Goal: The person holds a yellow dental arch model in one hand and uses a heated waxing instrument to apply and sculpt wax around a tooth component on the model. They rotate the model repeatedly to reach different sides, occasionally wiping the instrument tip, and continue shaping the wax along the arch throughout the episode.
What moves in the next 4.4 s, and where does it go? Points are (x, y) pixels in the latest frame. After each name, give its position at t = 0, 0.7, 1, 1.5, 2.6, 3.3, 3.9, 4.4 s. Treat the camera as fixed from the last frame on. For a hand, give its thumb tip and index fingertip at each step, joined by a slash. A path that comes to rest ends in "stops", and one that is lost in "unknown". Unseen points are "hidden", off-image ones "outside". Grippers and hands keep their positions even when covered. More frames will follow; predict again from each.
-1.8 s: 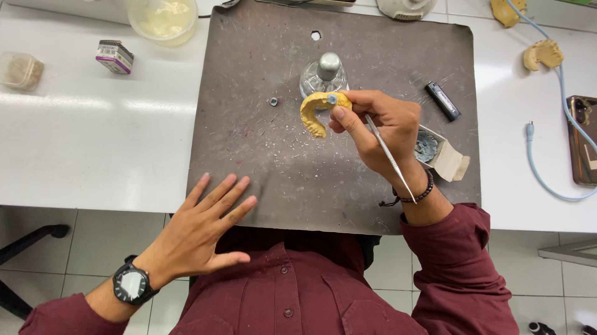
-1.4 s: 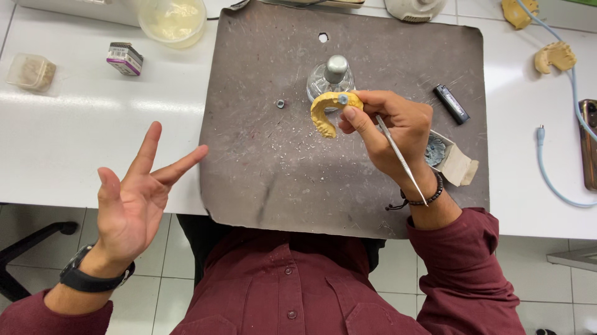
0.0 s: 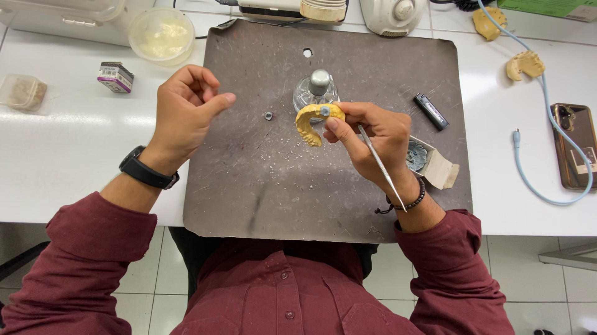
yellow dental arch model with blue wax tooth: (314, 118) (316, 117) (316, 117) (316, 117) (329, 108) (333, 107) (331, 108) (328, 110)
left hand: (232, 101)/(217, 81) (223, 96)/(225, 93) (204, 82)/(228, 79) (230, 114)/(215, 66) (212, 228)/(218, 200) (187, 239)/(197, 208) (193, 229)/(206, 200) (139, 163)/(202, 160)
right hand: (332, 119)/(332, 106) (332, 118)/(334, 105) (332, 119)/(334, 106) (332, 119)/(335, 105) (347, 114)/(351, 97) stops

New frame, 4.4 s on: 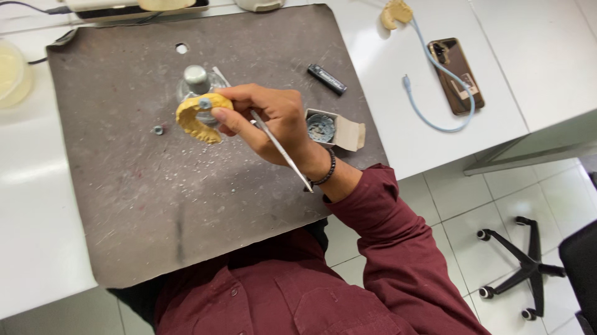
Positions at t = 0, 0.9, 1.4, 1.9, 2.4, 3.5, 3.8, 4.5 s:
yellow dental arch model with blue wax tooth: (198, 113) (184, 127) (174, 136) (164, 133) (171, 151) (174, 163) stops
metal waxing instrument: (282, 151) (268, 160) (265, 155) (264, 142) (246, 154) (225, 181) (229, 182) (224, 182)
left hand: outside/(47, 221) (151, 134)/(129, 65) (179, 146)/(185, 113) (190, 153)/(151, 89) (201, 163)/(158, 119) (207, 170)/(171, 144) stops
right hand: (221, 113)/(217, 94) (202, 125)/(196, 107) (208, 115)/(199, 114) (214, 127)/(216, 122) (203, 143)/(194, 131) (184, 169)/(187, 166) (186, 171)/(190, 167) (187, 172)/(191, 168)

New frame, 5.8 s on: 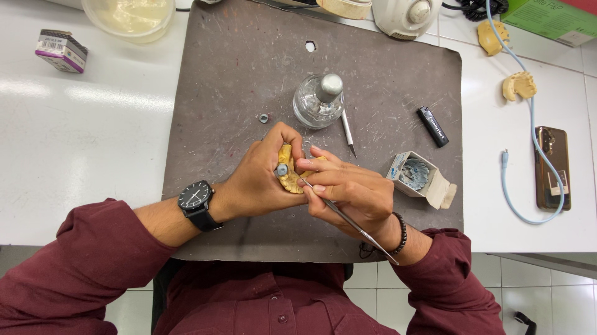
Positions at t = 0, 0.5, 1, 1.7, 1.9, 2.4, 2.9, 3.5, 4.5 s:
metal waxing instrument: (349, 220) (345, 217) (360, 209) (350, 216) (356, 213) (355, 212) (357, 215) (351, 221) (398, 190)
left hand: (318, 192)/(298, 152) (319, 194)/(299, 154) (312, 192)/(307, 150) (313, 195)/(306, 152) (313, 195)/(305, 152) (314, 195)/(306, 153) (317, 195)/(305, 153) (318, 193)/(303, 153) (300, 208)/(306, 152)
right hand: (307, 187)/(319, 189) (308, 187)/(320, 190) (322, 183)/(334, 183) (311, 188)/(327, 188) (315, 185)/(329, 186) (315, 186)/(329, 187) (319, 186)/(333, 189) (309, 189)/(323, 191) (366, 156)/(380, 154)

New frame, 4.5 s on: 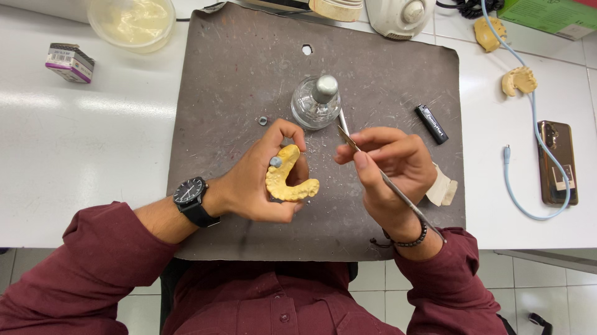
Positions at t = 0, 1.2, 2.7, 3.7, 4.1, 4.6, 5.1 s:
yellow dental arch model with blue wax tooth: (285, 177) (284, 169) (284, 142) (286, 143) (287, 144) (287, 145) (288, 155)
metal waxing instrument: (392, 185) (350, 213) (359, 199) (357, 199) (359, 198) (356, 201) (387, 195)
left hand: (297, 206)/(301, 151) (279, 193)/(317, 166) (263, 120)/(304, 166) (268, 124)/(303, 160) (269, 125)/(303, 162) (267, 125)/(308, 162) (268, 157)/(314, 155)
right hand: (359, 153)/(373, 150) (309, 208)/(315, 183) (320, 171)/(329, 166) (313, 170)/(325, 173) (312, 171)/(322, 172) (312, 172)/(323, 176) (344, 161)/(358, 160)

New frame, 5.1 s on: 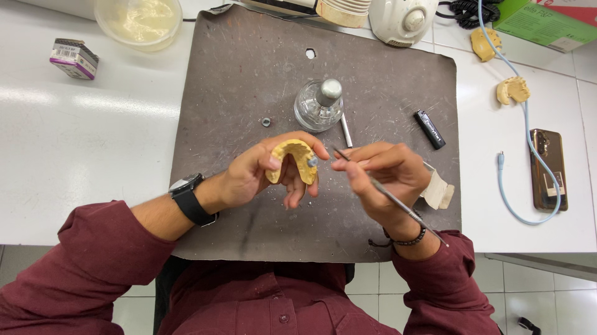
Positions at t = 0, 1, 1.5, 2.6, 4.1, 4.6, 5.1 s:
metal waxing instrument: (391, 196) (370, 204) (379, 187) (379, 186) (371, 198) (366, 199) (372, 204)
left hand: (275, 157)/(319, 156) (299, 181)/(308, 151) (300, 158)/(323, 137) (312, 161)/(311, 142) (305, 166)/(310, 133) stops
right hand: (349, 163)/(362, 162) (325, 182)/(336, 180) (339, 160)/(347, 157) (333, 162)/(339, 156) (320, 171)/(332, 171) (319, 174)/(331, 172) (321, 174)/(334, 175)

